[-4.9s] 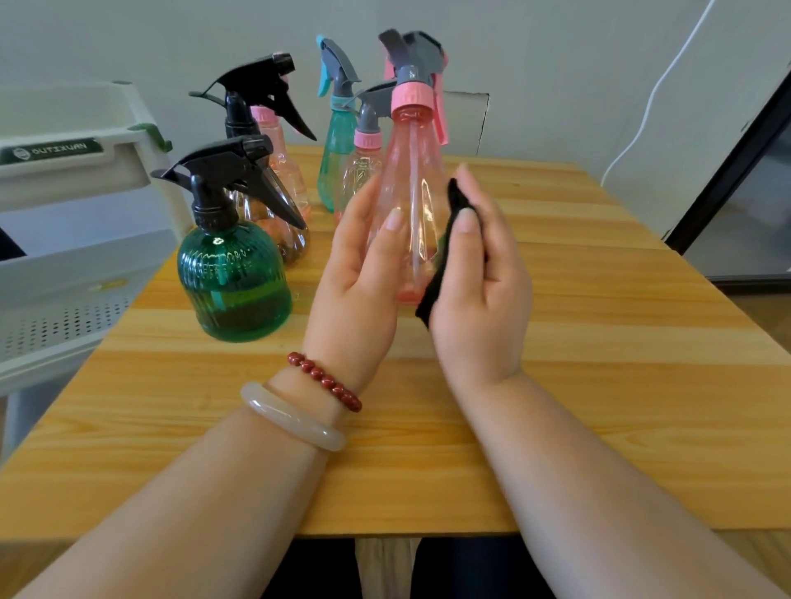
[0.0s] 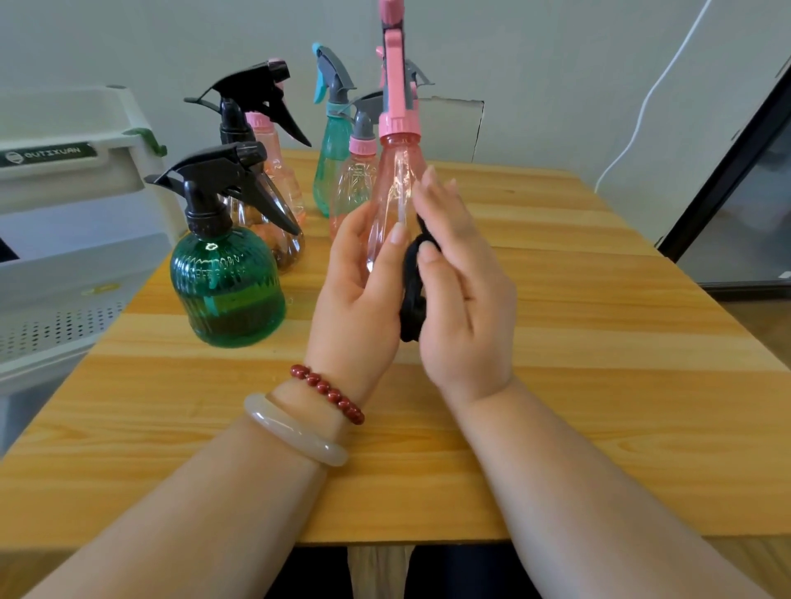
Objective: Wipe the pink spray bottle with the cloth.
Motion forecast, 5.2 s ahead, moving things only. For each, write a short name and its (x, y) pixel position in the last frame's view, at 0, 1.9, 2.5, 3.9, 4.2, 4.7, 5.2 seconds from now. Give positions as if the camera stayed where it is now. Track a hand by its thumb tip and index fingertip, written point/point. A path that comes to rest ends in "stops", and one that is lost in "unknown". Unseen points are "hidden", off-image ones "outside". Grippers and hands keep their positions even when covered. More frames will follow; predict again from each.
pink spray bottle with grey head: (398, 179) (388, 203) (405, 265) (317, 323) (307, 324) (305, 325) (294, 337)
green cloth with black trim: hidden (466, 281) (487, 274) (439, 312) (434, 327) (415, 340) (422, 343)
left hand: (399, 244)/(383, 205) (457, 259)/(433, 186) (479, 331)/(439, 210) (423, 259)/(397, 227) (375, 253)/(372, 246) (374, 256)/(367, 269) (366, 262)/(373, 256)

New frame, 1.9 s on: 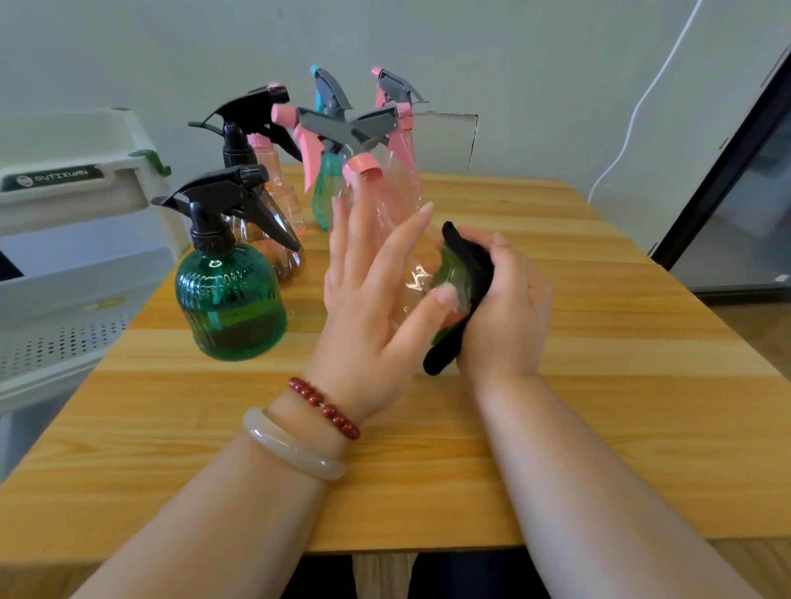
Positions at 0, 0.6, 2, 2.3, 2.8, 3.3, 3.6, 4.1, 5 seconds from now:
pink spray bottle with grey head: (383, 222) (400, 280) (317, 338) (307, 338) (305, 339) (294, 351) (279, 359) (264, 364) (255, 370)
green cloth with black trim: (460, 294) (480, 286) (435, 324) (431, 338) (412, 351) (419, 354) (408, 382) (396, 395) (396, 415)
left hand: (450, 275)/(426, 205) (472, 343)/(433, 227) (417, 274)/(393, 242) (372, 269)/(369, 261) (371, 271)/(365, 283) (363, 278)/(370, 270) (349, 295)/(358, 290) (331, 299)/(349, 294) (318, 304)/(342, 299)
right hand: (493, 242)/(454, 235) (504, 235)/(462, 250) (426, 253)/(411, 246) (423, 266)/(410, 262) (402, 267)/(379, 291) (419, 260)/(417, 269) (376, 309)/(374, 303) (365, 327)/(366, 322) (356, 340)/(355, 333)

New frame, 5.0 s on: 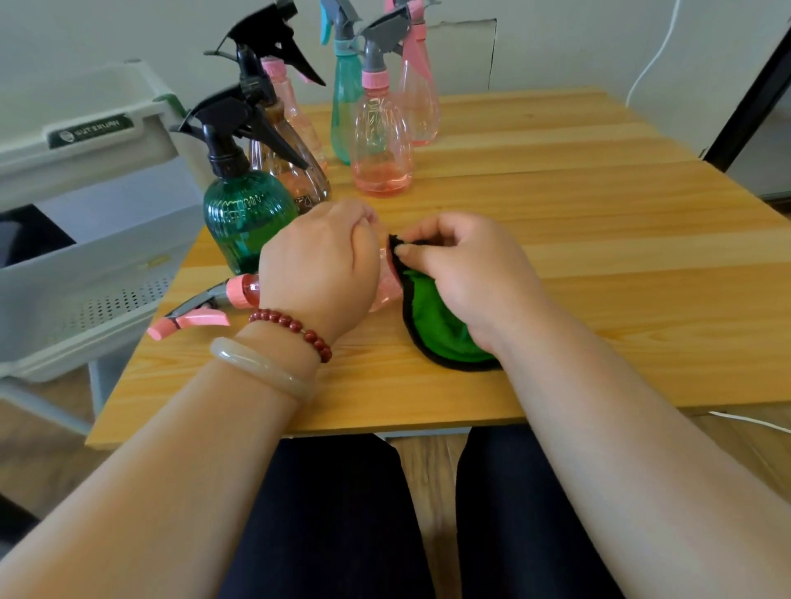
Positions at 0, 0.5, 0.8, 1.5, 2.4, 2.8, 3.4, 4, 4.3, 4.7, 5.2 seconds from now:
green cloth with black trim: (435, 315) (459, 333) (462, 337) (436, 301) (440, 304) (439, 307) (458, 328) (450, 312) (436, 315) (432, 316) (459, 347)
right hand: (392, 250)/(391, 242) (396, 275)/(399, 270) (399, 298)/(398, 296) (393, 235)/(400, 229) (393, 238)/(398, 235) (395, 242)/(399, 242) (394, 275)/(396, 270) (390, 242)/(396, 237) (396, 234)/(394, 232) (397, 244)/(396, 249) (399, 277)/(402, 276)

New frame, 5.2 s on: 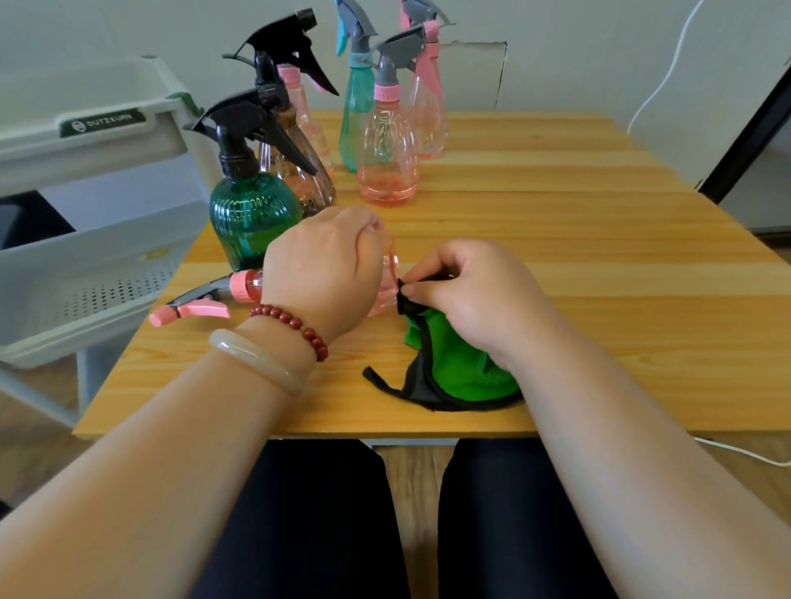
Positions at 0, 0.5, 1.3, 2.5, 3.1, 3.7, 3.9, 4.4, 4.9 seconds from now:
pink spray bottle with grey head: (300, 282) (299, 282) (349, 294) (428, 179) (432, 187) (400, 161) (386, 147) stops
green cloth with black trim: (451, 358) (447, 338) (476, 330) (476, 330) (476, 330) (476, 330) (476, 330) (476, 330) (483, 272)
left hand: (360, 220)/(379, 221) (357, 221)/(378, 222) (388, 230)/(411, 172) (390, 117)/(301, 14) (430, 185)/(414, 162) (427, 202)/(362, 144) (416, 187)/(359, 141) (423, 193)/(344, 132) (445, 227)/(448, 217)
right hand: (396, 286)/(400, 285) (436, 257)/(424, 259) (403, 284)/(412, 195) (401, 272)/(442, 189) (407, 261)/(480, 177) (441, 252)/(467, 201) (443, 236)/(454, 207) (453, 219)/(451, 197) (478, 207)/(481, 197)

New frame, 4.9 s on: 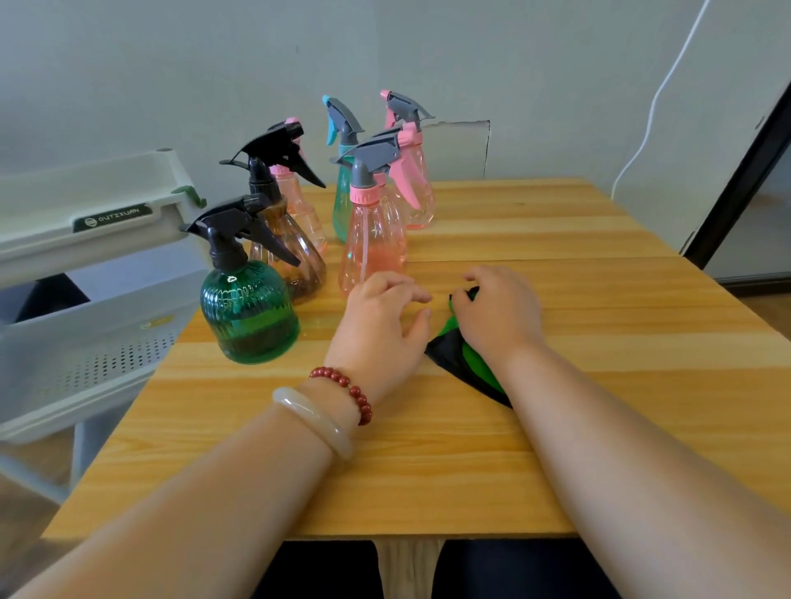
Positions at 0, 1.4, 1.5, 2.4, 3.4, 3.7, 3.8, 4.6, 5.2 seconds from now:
green cloth with black trim: (463, 352) (489, 272) (489, 274) (491, 277) (518, 339) (527, 356) (521, 361) (427, 258) (374, 242)
pink spray bottle with grey head: (414, 170) (439, 154) (436, 156) (448, 160) (504, 192) (451, 251) (431, 272) (350, 309) (329, 309)
left hand: (424, 309)/(429, 298) (448, 197)/(413, 163) (442, 197)/(404, 162) (446, 188)/(410, 169) (494, 242)/(446, 188) (460, 292)/(407, 231) (451, 307)/(398, 243) (387, 198)/(366, 145) (352, 196)/(377, 164)
right hand: (460, 283)/(463, 272) (481, 215)/(483, 218) (483, 217)/(484, 221) (482, 226)/(477, 236) (487, 293)/(494, 282) (501, 283)/(529, 323) (507, 270)/(537, 319) (433, 187)/(442, 169) (384, 231)/(390, 183)

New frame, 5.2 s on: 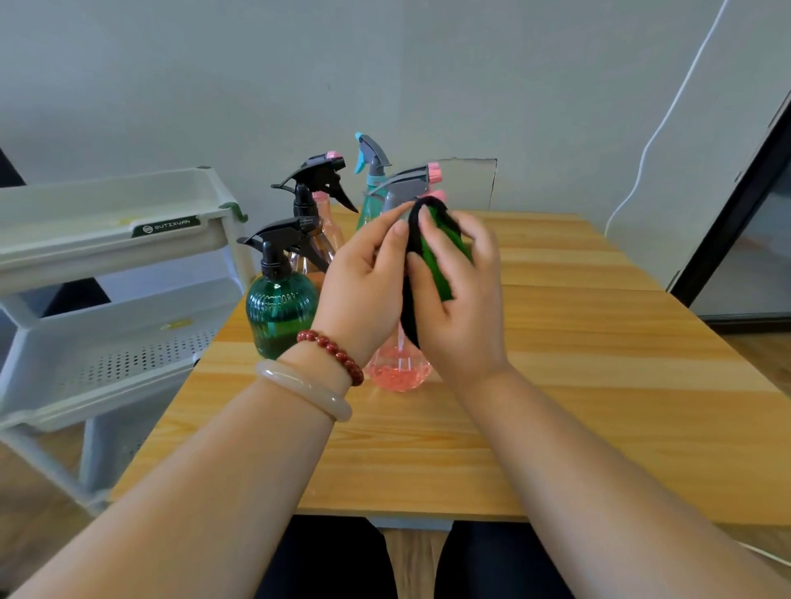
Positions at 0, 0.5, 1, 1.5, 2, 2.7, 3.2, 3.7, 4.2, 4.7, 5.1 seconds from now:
green cloth with black trim: (433, 262) (440, 250) (424, 282) (429, 269) (425, 284) (448, 266) (422, 238) (405, 251) (459, 260) (430, 246) (431, 257)
left hand: (400, 224)/(422, 199) (401, 223)/(422, 199) (392, 225)/(417, 204) (396, 223)/(419, 205) (395, 225)/(417, 206) (395, 225)/(417, 207) (396, 228)/(414, 226) (391, 231)/(410, 251) (392, 225)/(414, 206) (409, 212)/(427, 197) (406, 211)/(424, 199)
right hand: (422, 252)/(429, 215) (446, 228)/(454, 192) (420, 270)/(423, 230) (434, 248)/(438, 207) (426, 268)/(425, 226) (467, 219)/(458, 180) (434, 216)/(410, 192) (418, 227)/(387, 208) (484, 224)/(475, 181) (439, 267)/(439, 212) (436, 283)/(445, 228)

